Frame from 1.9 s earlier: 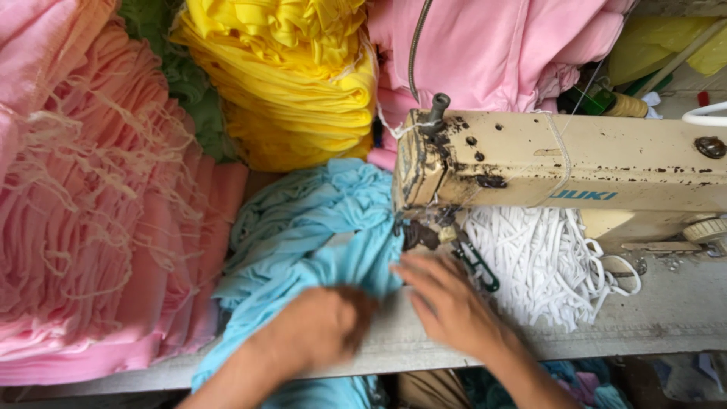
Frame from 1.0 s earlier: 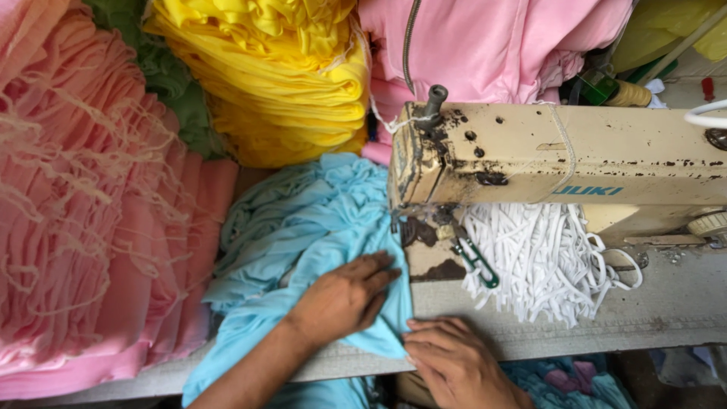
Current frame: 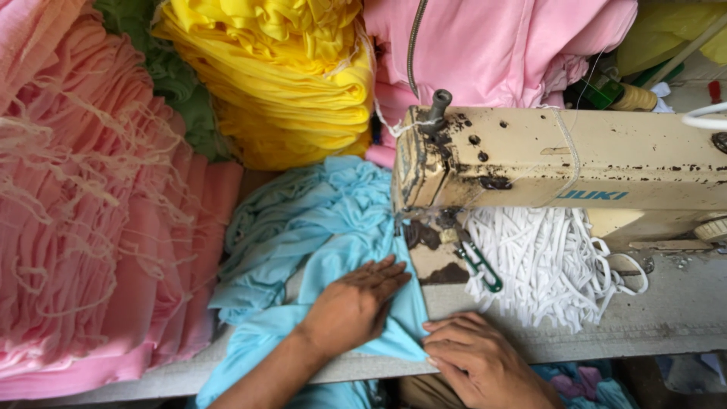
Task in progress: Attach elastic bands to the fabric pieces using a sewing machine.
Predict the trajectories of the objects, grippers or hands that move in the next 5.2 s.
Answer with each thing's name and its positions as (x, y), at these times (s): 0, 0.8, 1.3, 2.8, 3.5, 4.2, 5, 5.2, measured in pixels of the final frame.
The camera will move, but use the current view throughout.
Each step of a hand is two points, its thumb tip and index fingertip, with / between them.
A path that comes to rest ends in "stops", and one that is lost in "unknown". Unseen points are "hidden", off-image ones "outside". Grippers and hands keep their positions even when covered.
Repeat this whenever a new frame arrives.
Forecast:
light blue fabric piece: (318, 290) (322, 247) (274, 293) stops
light blue fabric piece: hidden hidden hidden outside (418, 329) (395, 354) stops
white elastic band: hidden hidden hidden hidden hidden hidden (337, 332) (331, 318)
left hand: (389, 301)/(408, 273) (376, 254)/(397, 242) (339, 283)/(350, 278) outside (380, 230)/(383, 223) (382, 321)/(389, 291) (192, 371)/(179, 367) (174, 347)/(178, 336)
right hand: (428, 354)/(425, 350) (398, 314)/(392, 312) (376, 348)/(370, 299) outside (428, 231)/(445, 230) (486, 256)/(479, 253) (483, 315)/(480, 302) (499, 303)/(491, 292)

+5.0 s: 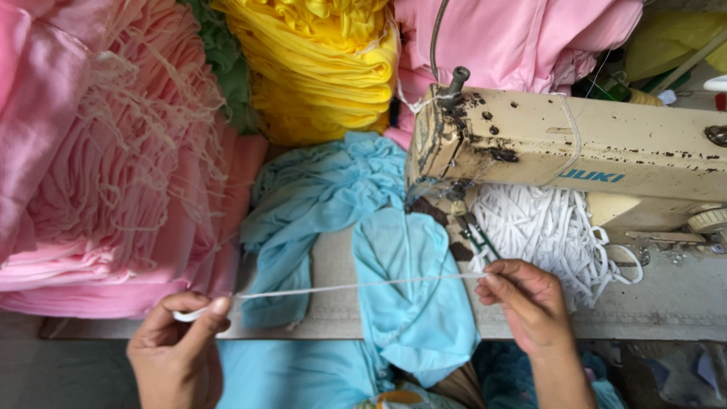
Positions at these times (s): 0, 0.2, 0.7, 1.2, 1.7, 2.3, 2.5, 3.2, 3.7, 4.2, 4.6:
light blue fabric piece: (411, 290) (411, 290) (411, 290) (411, 290) (411, 290) (425, 280) (426, 279) (432, 293) (436, 293) (435, 299) (408, 305)
white elastic band: (352, 285) (347, 274) (402, 339) (399, 331) (415, 283) (414, 285) (416, 284) (417, 268) (408, 252) (399, 236) (392, 224)
green thread snips: (482, 243) (482, 243) (482, 243) (482, 243) (482, 243) (482, 243) (482, 243) (482, 243) (482, 243) (482, 243) (491, 232)
left hand: (220, 305)/(208, 301) (204, 284)/(207, 276) (397, 308)/(402, 278) (403, 290)/(414, 268) (409, 236)/(406, 233) (410, 245)/(409, 233) (403, 249)/(412, 244) (403, 230)/(409, 232) (451, 257)/(423, 214) (437, 259)/(431, 227) (411, 256)/(413, 242)
right hand: (490, 284)/(487, 273) (505, 273)/(498, 264) (405, 316)/(407, 309) (413, 292)/(414, 287) (419, 241)/(417, 237) (423, 248)/(416, 242) (438, 247)/(419, 250) (442, 242)/(423, 236) (642, 256)/(647, 245) (505, 259)/(511, 245) (497, 246)/(493, 235)

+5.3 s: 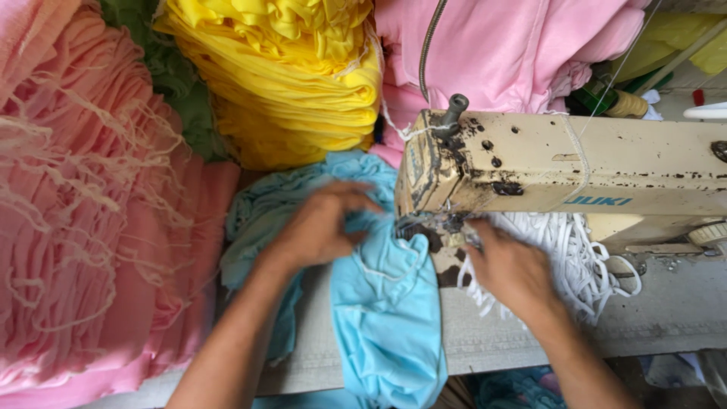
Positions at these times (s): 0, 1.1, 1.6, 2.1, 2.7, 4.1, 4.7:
light blue fabric piece: (389, 312) (389, 312) (389, 312) (380, 296) (350, 275) (312, 274) (306, 253)
bundle of light blue fabric pieces: (290, 210) hidden (572, 384) stops
green thread snips: (468, 236) (514, 259) stops

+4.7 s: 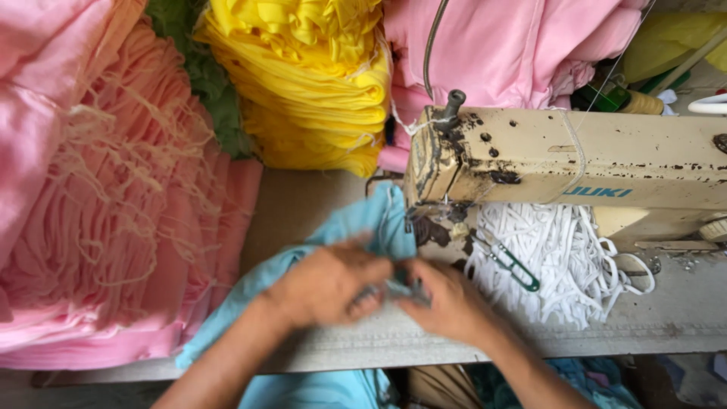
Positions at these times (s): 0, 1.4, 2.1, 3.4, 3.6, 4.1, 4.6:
light blue fabric piece: (312, 256) (316, 290) (326, 256) (323, 299) (322, 298) (302, 266) (312, 278)
left hand: (386, 298)/(387, 277) (399, 295)/(416, 277) (381, 301)/(384, 280) (392, 323)/(411, 305) (394, 327)/(416, 306) (387, 265)/(398, 253) (403, 332)/(380, 318)
right hand: (397, 304)/(399, 281) (422, 330)/(415, 330) (403, 303)/(402, 283) (418, 376)/(410, 372) (419, 374)/(411, 373) (413, 285)/(402, 283) (398, 365)/(406, 364)

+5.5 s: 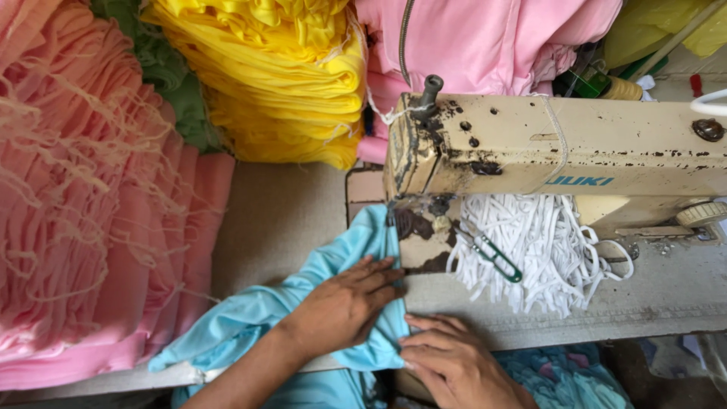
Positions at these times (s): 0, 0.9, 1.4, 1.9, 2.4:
light blue fabric piece: (307, 290) (320, 289) (319, 293) (306, 253) (321, 223)
left hand: (382, 310)/(406, 285) (400, 376)/(372, 372) (378, 321)/(405, 298) (373, 257)/(392, 244) (278, 181)/(272, 168)
right hand: (406, 360)/(400, 357) (397, 371)/(404, 369) (406, 394)/(405, 387) (396, 310)/(393, 311) (360, 280)/(360, 232)

